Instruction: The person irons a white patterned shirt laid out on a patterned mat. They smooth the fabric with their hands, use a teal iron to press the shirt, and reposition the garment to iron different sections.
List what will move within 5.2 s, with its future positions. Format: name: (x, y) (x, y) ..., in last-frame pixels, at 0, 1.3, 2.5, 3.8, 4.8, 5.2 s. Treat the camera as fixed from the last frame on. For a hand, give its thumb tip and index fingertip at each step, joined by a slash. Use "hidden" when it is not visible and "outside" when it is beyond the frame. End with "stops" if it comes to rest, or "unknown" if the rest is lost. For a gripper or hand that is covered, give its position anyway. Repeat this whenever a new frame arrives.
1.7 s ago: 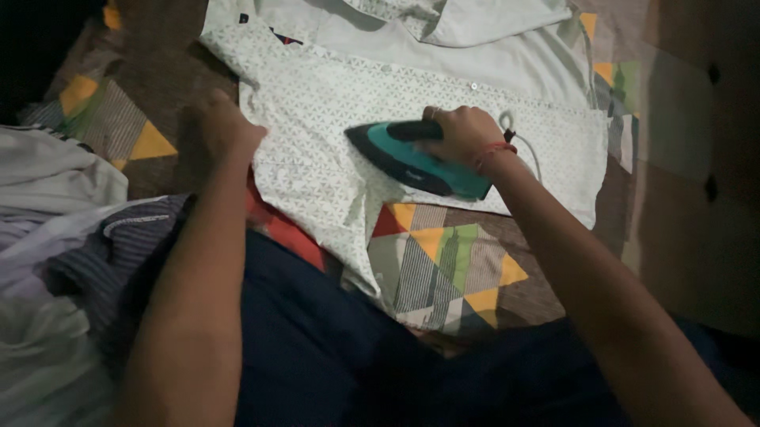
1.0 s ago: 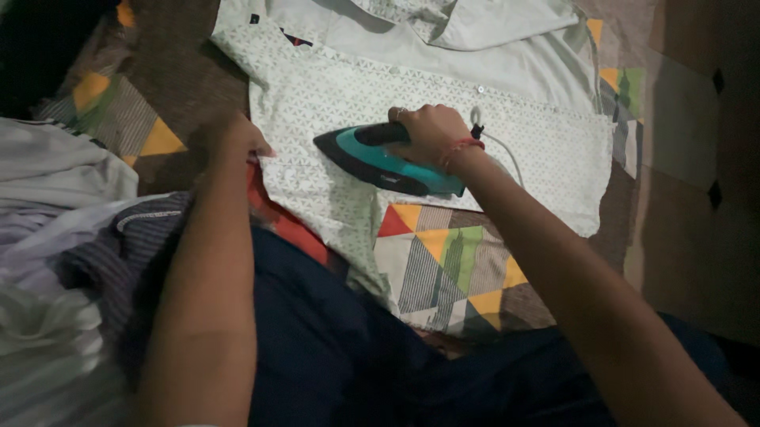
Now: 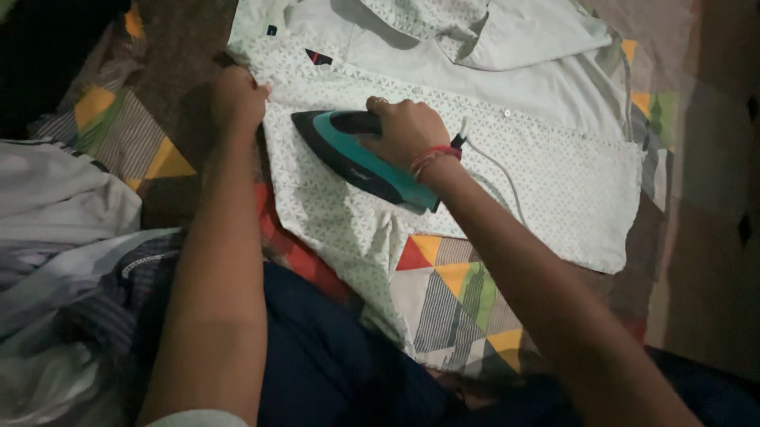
teal and black iron: (365, 158) (374, 157) (386, 158) (399, 186) (347, 161) (348, 166)
left hand: (270, 88)/(256, 85) (265, 136)/(256, 137) (323, 120)/(300, 81) (285, 178)/(276, 125) (262, 134)/(239, 121) (257, 141)/(239, 141)
right hand: (364, 143)/(371, 114) (368, 125)/(397, 116) (381, 124)/(407, 119) (396, 174)/(411, 148) (344, 149)/(354, 123) (341, 149)/(355, 127)

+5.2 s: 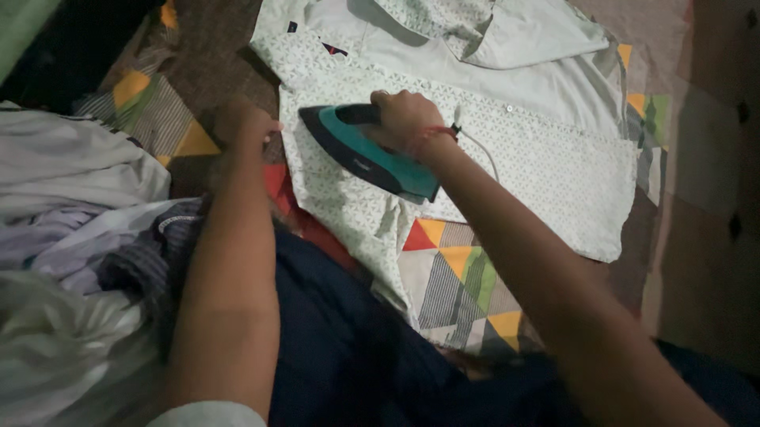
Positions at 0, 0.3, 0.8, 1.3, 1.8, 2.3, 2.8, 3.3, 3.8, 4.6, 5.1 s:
teal and black iron: (370, 149) (357, 145) (345, 135) (398, 170) (448, 144) (486, 167) (484, 148) (516, 160) (519, 171) (550, 168) (576, 178)
left hand: (279, 127)/(262, 127) (258, 107)/(256, 118) (260, 87)/(255, 83) (306, 133)/(298, 122) (323, 157)/(297, 119) (423, 145)/(411, 110) (428, 150)/(413, 114) (425, 150)/(411, 115) stops
right hand: (364, 132)/(378, 112) (354, 133)/(359, 106) (336, 113)/(349, 96) (392, 151)/(412, 132) (443, 115)/(469, 107) (484, 143)/(510, 138) (486, 121)/(512, 117) (517, 135)/(542, 134) (522, 148)/(546, 147) (553, 140)/(578, 142) (582, 153)/(609, 157)

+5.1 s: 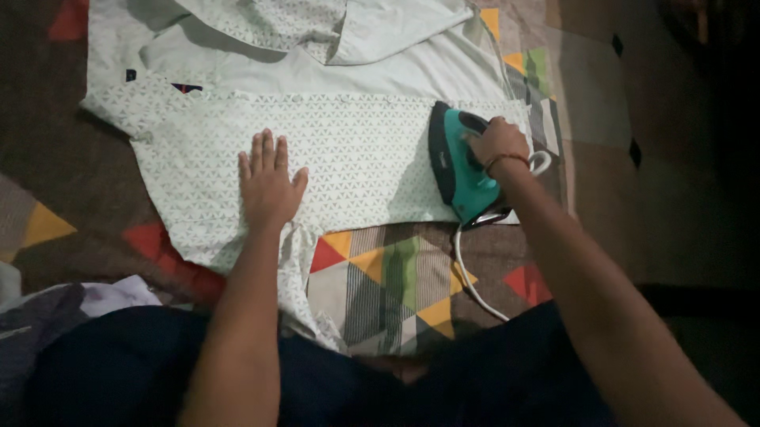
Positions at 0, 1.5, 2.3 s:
teal and black iron: (465, 163) (508, 166) (541, 161)
left hand: (305, 171)/(280, 138) (294, 170)/(268, 136) (288, 171)/(261, 136)
right hand: (463, 138)/(490, 136) (509, 141)/(538, 139) (537, 154)/(552, 129)

